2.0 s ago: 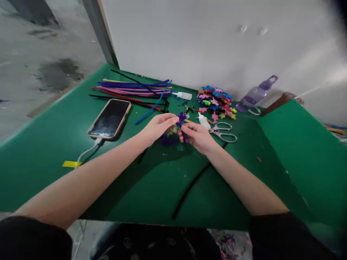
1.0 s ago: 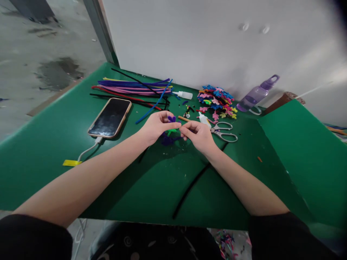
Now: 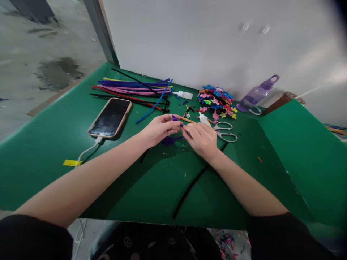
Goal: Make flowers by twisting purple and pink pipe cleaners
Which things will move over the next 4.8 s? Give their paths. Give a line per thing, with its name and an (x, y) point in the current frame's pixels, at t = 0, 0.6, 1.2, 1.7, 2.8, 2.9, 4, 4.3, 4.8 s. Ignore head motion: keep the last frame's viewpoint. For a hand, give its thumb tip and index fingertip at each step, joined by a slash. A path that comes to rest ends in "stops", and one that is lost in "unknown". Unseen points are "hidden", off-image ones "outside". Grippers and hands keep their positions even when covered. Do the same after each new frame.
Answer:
left hand: (180, 123)/(181, 119) (179, 125)/(178, 117) (178, 119)/(177, 114) (182, 123)/(180, 127) (183, 132)/(181, 134) (183, 130)/(181, 132) (181, 126)/(178, 131) (183, 129)/(181, 132) (182, 126)/(181, 127)
right hand: (185, 133)/(181, 132) (182, 127)/(180, 130) (182, 128)/(182, 130) (181, 129)/(181, 130) (185, 128)/(183, 129) (186, 127)/(183, 127) (186, 126)/(184, 125) (187, 127)/(186, 130) (187, 126)/(185, 126)

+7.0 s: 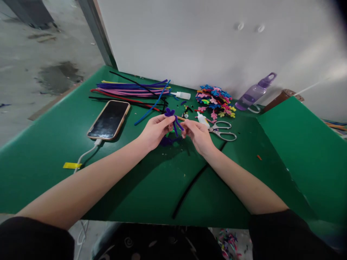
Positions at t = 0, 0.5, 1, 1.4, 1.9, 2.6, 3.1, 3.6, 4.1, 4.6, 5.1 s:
purple pipe cleaner flower: (171, 116) (177, 120) (176, 121) (175, 120) (175, 120) (180, 120) stops
left hand: (175, 118)/(173, 123) (181, 124)/(180, 128) (180, 124)/(178, 129) (180, 123)/(176, 130) (179, 124)/(180, 121) (178, 123)/(178, 124) (179, 125)/(178, 128) (180, 128)/(179, 133) (180, 129)/(177, 135) stops
right hand: (187, 120)/(181, 128) (181, 127)/(177, 133) (180, 130)/(181, 135) (178, 128)/(180, 134) (182, 126)/(180, 122) (184, 124)/(183, 122) (184, 128)/(180, 124) stops

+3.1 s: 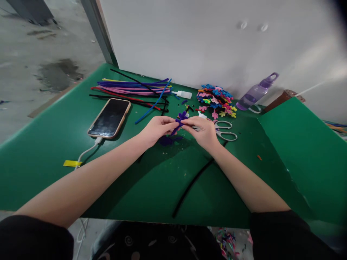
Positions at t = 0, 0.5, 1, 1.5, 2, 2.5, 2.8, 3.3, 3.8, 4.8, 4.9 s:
purple pipe cleaner flower: (181, 120) (181, 121) (181, 121) (181, 121) (181, 121) (178, 116) (173, 119) (175, 121) (178, 124) stops
left hand: (180, 124)/(179, 127) (181, 127)/(179, 132) (181, 128)/(178, 134) (180, 129)/(177, 135) (181, 129)/(177, 135) (180, 121)/(178, 121) (181, 123)/(180, 121) (179, 121)/(179, 123) (180, 124)/(179, 125) stops

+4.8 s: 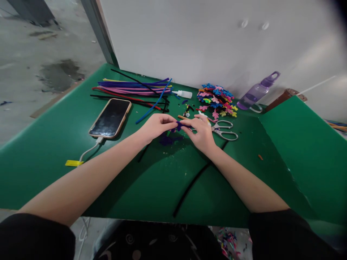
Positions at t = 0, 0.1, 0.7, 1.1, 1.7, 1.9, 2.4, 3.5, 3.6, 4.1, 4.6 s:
right hand: (183, 127)/(180, 124) (183, 128)/(179, 123) (184, 128)/(178, 121) (184, 129)/(179, 121) (183, 130)/(179, 122) (183, 130)/(178, 123) (183, 129)/(177, 124) (182, 130)/(180, 127) (181, 130)/(181, 127) (184, 125)/(184, 133) (181, 128)/(180, 134)

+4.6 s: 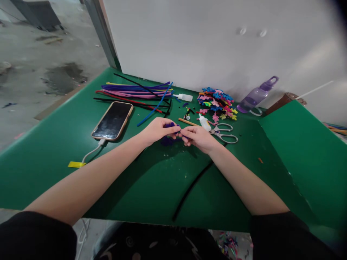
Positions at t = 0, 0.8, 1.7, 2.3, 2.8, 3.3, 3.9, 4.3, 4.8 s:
left hand: (181, 129)/(180, 132) (180, 121)/(182, 123) (178, 125)/(174, 130) (182, 130)/(181, 130) (178, 124)/(176, 129) (175, 116)/(177, 119) (179, 126)/(177, 125) (178, 124)/(176, 124) (175, 119)/(174, 121)

